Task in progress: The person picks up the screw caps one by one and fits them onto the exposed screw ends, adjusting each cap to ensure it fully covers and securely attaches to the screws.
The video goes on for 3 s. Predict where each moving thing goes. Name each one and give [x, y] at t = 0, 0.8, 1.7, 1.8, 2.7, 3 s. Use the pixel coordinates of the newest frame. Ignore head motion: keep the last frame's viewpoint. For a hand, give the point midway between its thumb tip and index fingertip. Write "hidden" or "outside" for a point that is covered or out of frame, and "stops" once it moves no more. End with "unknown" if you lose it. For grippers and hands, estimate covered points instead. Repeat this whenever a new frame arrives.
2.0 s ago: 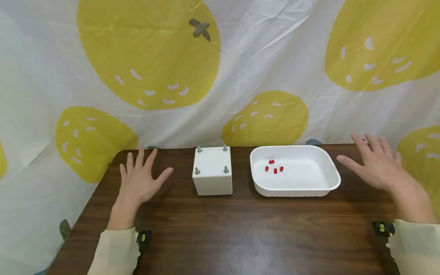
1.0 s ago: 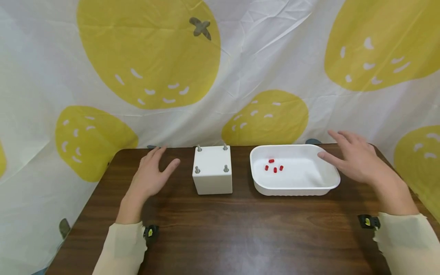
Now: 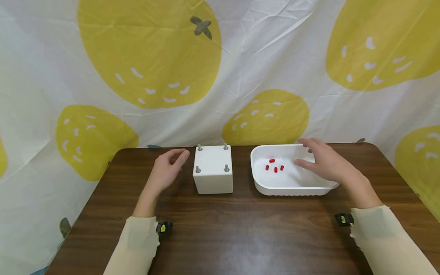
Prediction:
left hand: [193, 150] [200, 151] [201, 154] stops
right hand: [294, 151] [280, 160] [281, 168] stops

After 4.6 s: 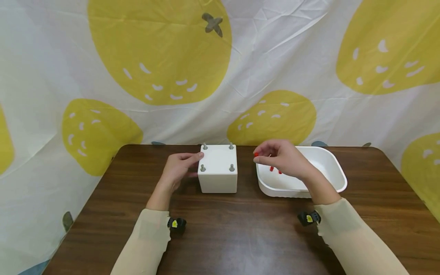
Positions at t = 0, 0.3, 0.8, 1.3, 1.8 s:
small red screw cap: [256, 154] [246, 157] [235, 161] [232, 162] [233, 164]
right hand: [256, 158] [246, 160] [235, 163] [232, 165] [232, 167]

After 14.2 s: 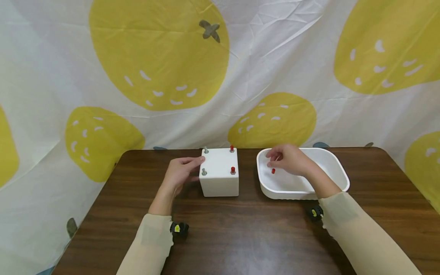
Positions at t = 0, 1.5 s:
right hand: [267, 160] [272, 172]

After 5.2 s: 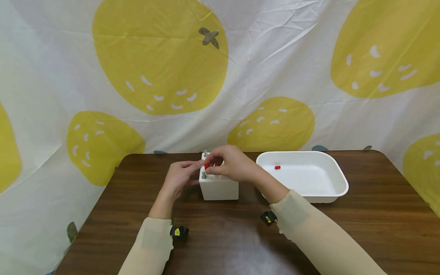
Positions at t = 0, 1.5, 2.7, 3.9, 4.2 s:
small red screw cap: [207, 166] [204, 172] stops
right hand: [209, 168] [207, 173] [207, 175] [240, 155] [257, 154]

